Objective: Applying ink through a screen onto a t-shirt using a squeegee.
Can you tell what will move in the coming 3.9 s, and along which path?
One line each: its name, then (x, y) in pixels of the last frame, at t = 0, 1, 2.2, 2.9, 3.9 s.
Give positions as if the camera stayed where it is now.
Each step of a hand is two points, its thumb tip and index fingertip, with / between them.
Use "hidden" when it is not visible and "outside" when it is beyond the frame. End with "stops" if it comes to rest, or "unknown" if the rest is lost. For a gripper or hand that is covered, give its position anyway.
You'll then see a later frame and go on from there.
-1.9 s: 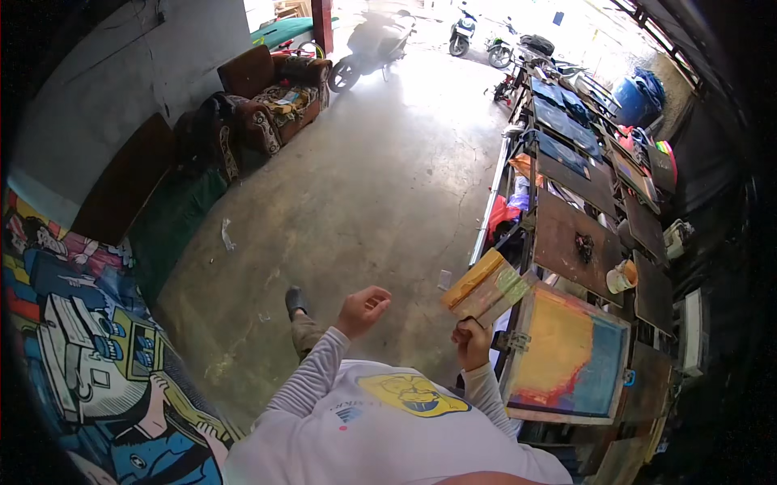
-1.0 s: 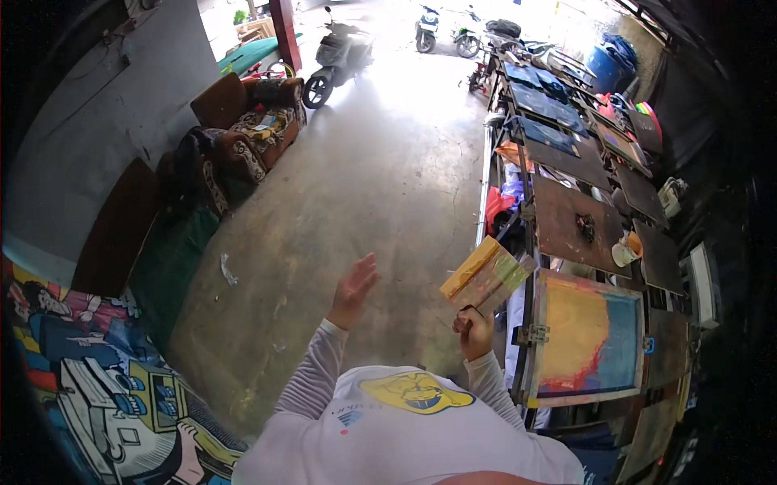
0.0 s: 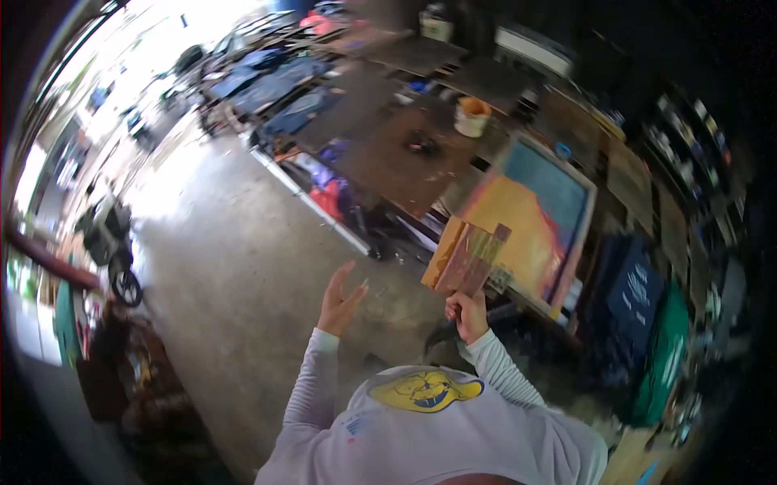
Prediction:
wooden squeegee: (463, 257) (525, 207) (519, 201) (504, 219) (460, 243)
left hand: (363, 289)/(355, 268) (510, 203)/(519, 192) (516, 199)/(509, 193) (504, 214)/(507, 191) (357, 334)/(331, 323)
right hand: (452, 299)/(453, 291) (533, 214)/(536, 219) (527, 214)/(531, 215) (510, 226)/(521, 233) (457, 274)/(458, 264)

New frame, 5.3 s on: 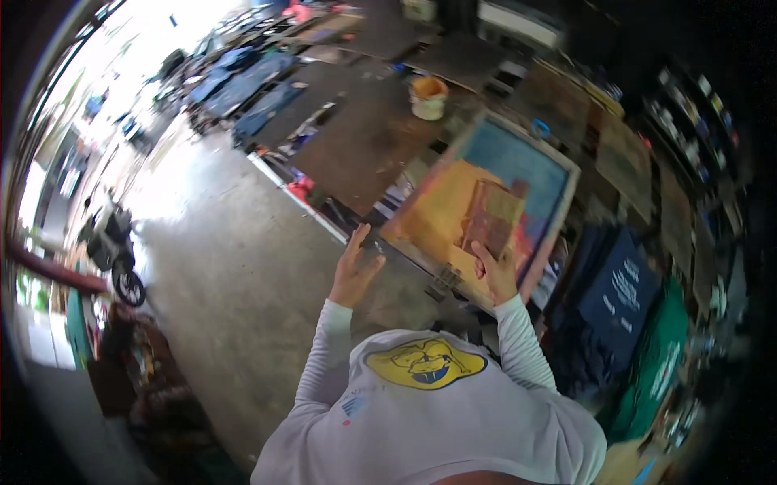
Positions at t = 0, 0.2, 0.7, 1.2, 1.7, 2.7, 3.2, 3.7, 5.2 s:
wooden squeegee: (492, 219) (493, 219) (482, 200) (470, 209) (482, 193) (465, 218) (491, 195) (458, 246) (454, 232)
left hand: (382, 260)/(363, 227) (427, 230)/(422, 202) (467, 192)/(475, 179) (458, 205)/(465, 196) (465, 191)/(465, 182) (448, 219)/(446, 206) (485, 195)/(483, 180) (442, 243)/(441, 230) (442, 235)/(438, 217)
right hand: (479, 245)/(481, 246) (491, 247)/(500, 241) (489, 218)/(497, 217) (480, 225)/(488, 224) (495, 209)/(497, 210) (480, 228)/(485, 227) (505, 209)/(507, 208) (468, 256)/(480, 257) (468, 240)/(474, 243)

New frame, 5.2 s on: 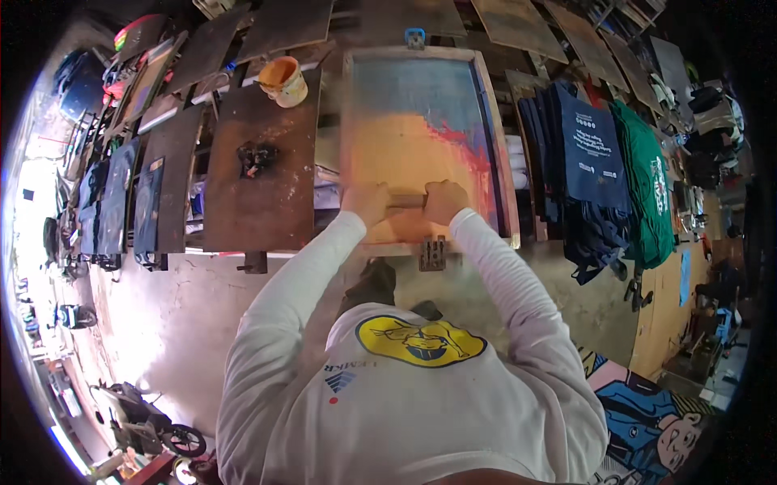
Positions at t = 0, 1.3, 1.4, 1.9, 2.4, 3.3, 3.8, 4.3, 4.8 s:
wooden squeegee: (407, 200) (403, 151) (400, 122) (399, 111) (402, 174) (394, 153) (410, 185) (392, 116) (401, 192)
left hand: (399, 212)/(381, 196) (389, 161)/(378, 147) (385, 134)/(375, 126) (383, 118)/(378, 113) (392, 185)/(380, 173) (384, 164)/(371, 158) (393, 202)/(383, 189) (379, 120)/(368, 117) (379, 204)/(377, 188)
right hand: (426, 199)/(433, 196) (406, 166)/(426, 155) (402, 136)/(423, 128) (414, 114)/(423, 113) (423, 178)/(426, 174) (413, 148)/(413, 145) (430, 181)/(429, 176) (412, 116)/(412, 112) (420, 199)/(423, 191)

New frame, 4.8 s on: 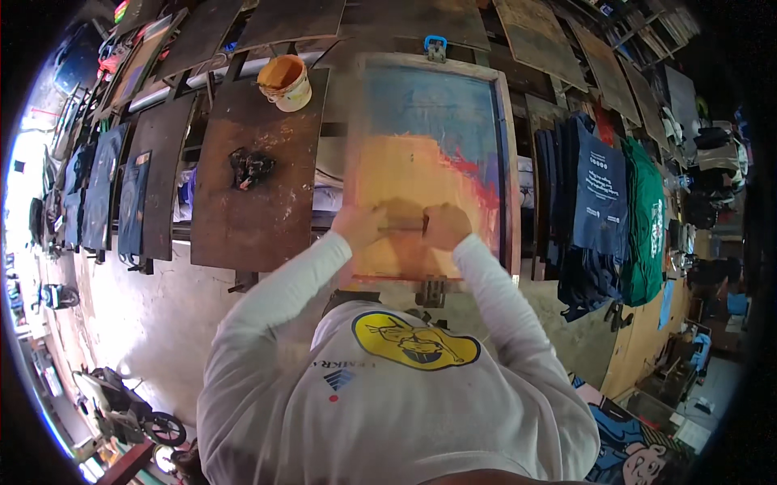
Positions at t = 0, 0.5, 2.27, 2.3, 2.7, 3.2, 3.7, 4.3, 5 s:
wooden squeegee: (404, 222) (405, 216) outside outside outside (364, 400) (408, 303) (490, 231) (442, 215)
left hand: (380, 232)/(379, 213) (388, 227)/(375, 207) outside outside outside (364, 453)/(358, 447) (318, 375)/(315, 366) (373, 288)/(374, 278) (458, 176)/(458, 154)
right hand: (424, 232)/(428, 223) (426, 222)/(430, 216) outside outside outside/(384, 484) (398, 408)/(404, 407) (410, 340)/(420, 340) (476, 255)/(474, 260) (443, 241)/(455, 244)

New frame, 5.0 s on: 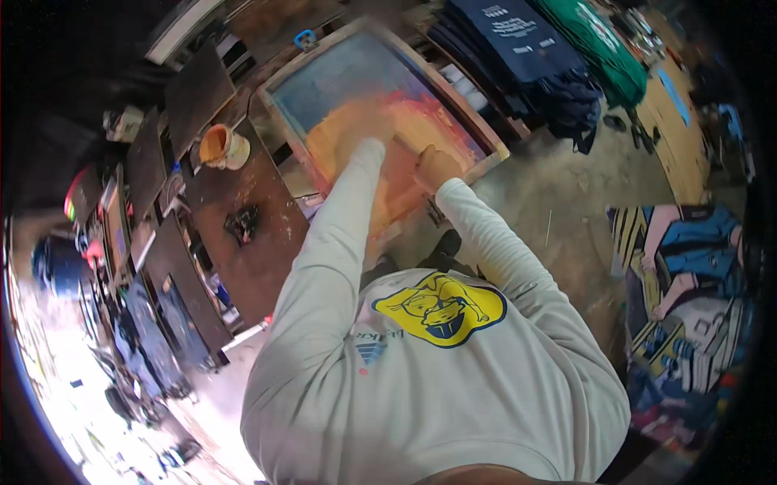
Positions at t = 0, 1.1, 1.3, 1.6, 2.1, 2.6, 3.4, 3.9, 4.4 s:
wooden squeegee: (402, 145) (424, 147) (415, 153) (379, 214) (401, 354) (434, 374) (367, 176) (379, 152) (376, 169)
left hand: (391, 110)/(378, 95) (293, 236)/(281, 226) (322, 253)/(313, 249) (358, 322)/(345, 320) (438, 418)/(429, 418) (495, 393)/(472, 398) (387, 293)/(368, 293) (355, 148)/(340, 118) (362, 188)/(352, 171)
right hand: (416, 162)/(429, 159) (429, 178)/(433, 184) (430, 176)/(425, 185) (407, 218)/(413, 228) (428, 343)/(438, 350) (457, 361)/(467, 368) (401, 176)/(403, 185) (401, 156)/(406, 155) (399, 167)/(400, 159)

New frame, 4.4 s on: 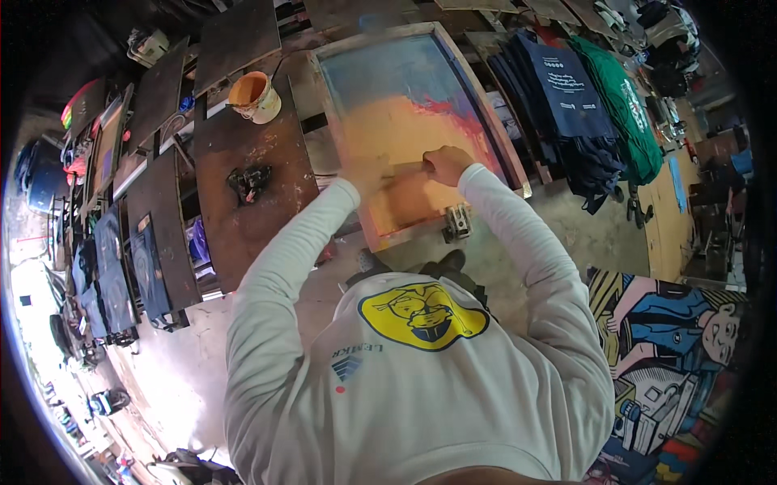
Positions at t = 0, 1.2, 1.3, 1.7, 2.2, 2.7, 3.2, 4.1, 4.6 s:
wooden squeegee: (406, 170) (409, 205) (405, 192) (405, 190) (404, 181) (417, 209) (411, 201) (409, 181) (392, 186)
left hand: (387, 183)/(382, 164) (392, 218)/(386, 204) (392, 206)/(386, 192) (384, 199)/(378, 187) (396, 200)/(387, 185) (397, 218)/(393, 200) (388, 216)/(386, 197) (384, 195)/(385, 178) (372, 173)/(384, 162)
right hand: (429, 174)/(431, 167) (433, 200)/(429, 192) (429, 190)/(426, 183) (429, 185)/(427, 181) (423, 179)/(426, 175) (435, 202)/(435, 198) (431, 198)/(429, 192) (432, 182)/(430, 178) (409, 208)/(414, 205)

